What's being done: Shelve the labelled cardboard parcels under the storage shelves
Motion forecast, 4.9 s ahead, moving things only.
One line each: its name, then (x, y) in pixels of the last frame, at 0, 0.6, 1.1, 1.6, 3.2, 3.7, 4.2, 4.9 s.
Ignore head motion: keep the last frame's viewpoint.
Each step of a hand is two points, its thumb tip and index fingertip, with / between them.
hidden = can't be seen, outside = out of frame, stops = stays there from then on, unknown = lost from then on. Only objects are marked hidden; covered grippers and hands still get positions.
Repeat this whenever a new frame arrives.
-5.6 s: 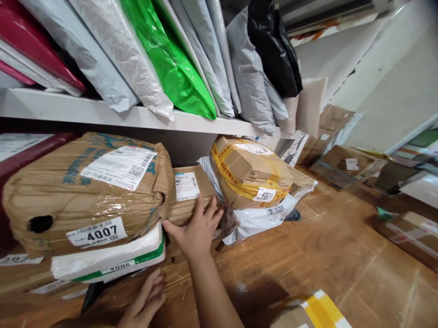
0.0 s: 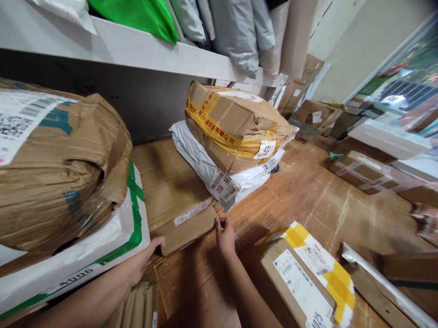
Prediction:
plain brown cardboard box: (188, 231) (190, 244) (181, 259) (187, 285) outside stops
flat taped cardboard parcel: (168, 182) (168, 182) (168, 182) (168, 182) (168, 189) (169, 191) (170, 193) (175, 214)
right hand: (217, 218)/(216, 221) (204, 237)/(225, 228) (201, 231)/(219, 227) (201, 221)/(212, 208) unknown

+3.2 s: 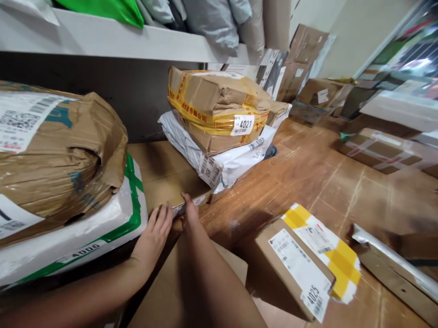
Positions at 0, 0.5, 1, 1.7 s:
flat taped cardboard parcel: (166, 178) (168, 180) (170, 182) (175, 200)

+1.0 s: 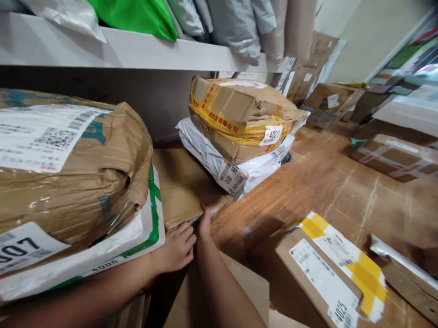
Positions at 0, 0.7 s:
flat taped cardboard parcel: (185, 189) (190, 207)
left hand: (188, 247)/(191, 248) (175, 199)/(173, 194)
right hand: (205, 204)/(193, 204) (219, 215)/(206, 219)

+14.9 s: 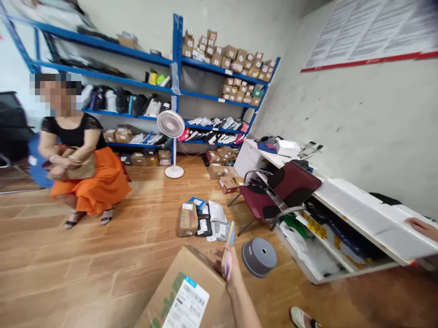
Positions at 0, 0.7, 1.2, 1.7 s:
smartphone: (229, 248) (214, 221) (216, 230) (226, 222)
right hand: (224, 240)/(222, 249) (209, 221)/(212, 223) (213, 233)/(216, 229) (230, 227)/(226, 219)

